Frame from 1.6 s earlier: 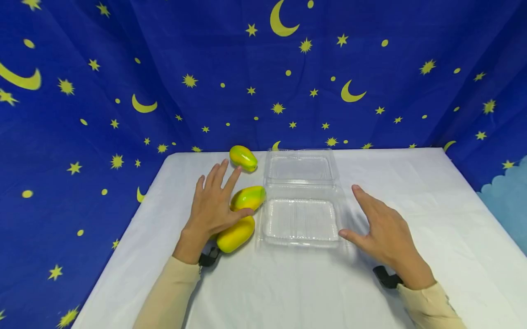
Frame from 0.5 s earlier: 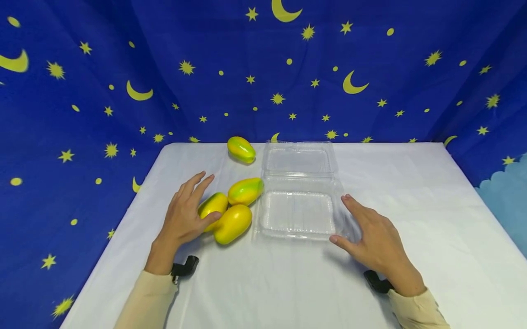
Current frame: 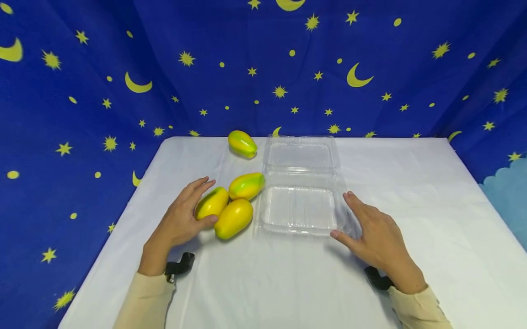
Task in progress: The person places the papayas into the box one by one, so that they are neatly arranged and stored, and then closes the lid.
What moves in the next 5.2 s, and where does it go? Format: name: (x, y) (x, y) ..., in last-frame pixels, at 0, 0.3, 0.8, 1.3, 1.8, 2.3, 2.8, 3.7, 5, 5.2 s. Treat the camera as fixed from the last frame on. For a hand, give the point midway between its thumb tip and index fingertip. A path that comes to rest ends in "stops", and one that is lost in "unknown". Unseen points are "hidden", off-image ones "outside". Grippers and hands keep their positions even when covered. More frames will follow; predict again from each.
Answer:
yellow papaya: (212, 205) (212, 205) (211, 205) (211, 207) (212, 205) (204, 198) (212, 188) (245, 174) (304, 187) (309, 192)
left hand: (213, 200) (207, 205) (209, 210) (211, 210) (210, 209) (201, 200) (206, 191) (239, 175) (299, 188) (304, 192)

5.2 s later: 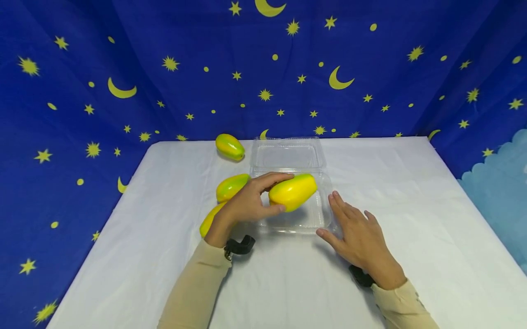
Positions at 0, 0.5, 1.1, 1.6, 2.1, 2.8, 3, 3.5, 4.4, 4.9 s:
yellow papaya: (292, 192) (303, 201) (306, 210) (306, 213) stops
left hand: (288, 192) (298, 202) (301, 210) (301, 211) (300, 213) (297, 204) (290, 199) (273, 178) (230, 184) (221, 193)

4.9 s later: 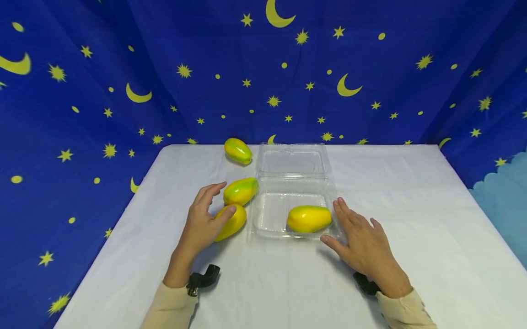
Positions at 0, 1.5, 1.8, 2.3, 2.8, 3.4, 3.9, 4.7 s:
yellow papaya: (231, 223) (227, 223) (226, 224) (224, 226) (222, 225) (219, 219) (223, 213) (251, 192)
left hand: (228, 195) (229, 213) (230, 216) (229, 218) (228, 218) (222, 211) (219, 204) (241, 183)

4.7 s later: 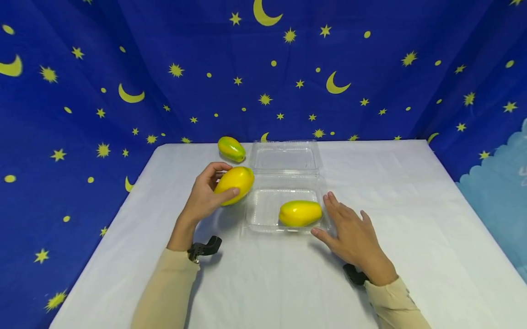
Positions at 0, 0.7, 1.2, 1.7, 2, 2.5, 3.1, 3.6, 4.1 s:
yellow papaya: (235, 186) (277, 173) (294, 177) (300, 185) (302, 185) (305, 187) (304, 189) (303, 190) (300, 192)
left hand: (233, 180) (278, 170) (295, 174) (302, 180) (304, 180) (307, 182) (305, 185) (304, 185) (300, 183)

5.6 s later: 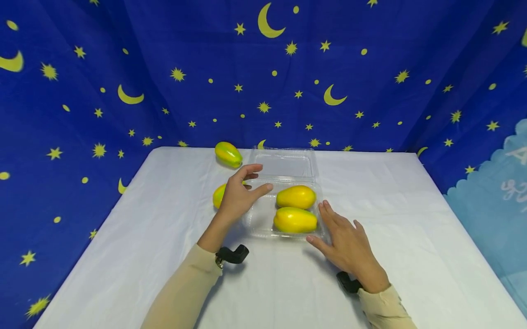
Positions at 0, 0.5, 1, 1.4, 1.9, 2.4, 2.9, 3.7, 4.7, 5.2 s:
yellow papaya with green streak: (222, 196) (222, 196) (231, 194) (224, 189) (220, 184) (217, 183) (215, 182) (213, 182) (212, 172) (220, 166)
left hand: (265, 175) (244, 171) (231, 173) (226, 177) (224, 180) (220, 181) (217, 181) (215, 180) (213, 172) (220, 166)

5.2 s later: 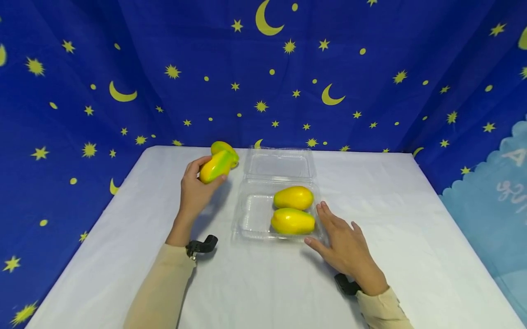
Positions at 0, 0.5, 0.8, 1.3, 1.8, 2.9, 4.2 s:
yellow papaya with green streak: (217, 166) (224, 162) (231, 164) (242, 169) (250, 175) (265, 191) (263, 192)
left hand: (216, 166) (224, 163) (229, 164) (239, 169) (248, 175) (264, 191) (259, 192)

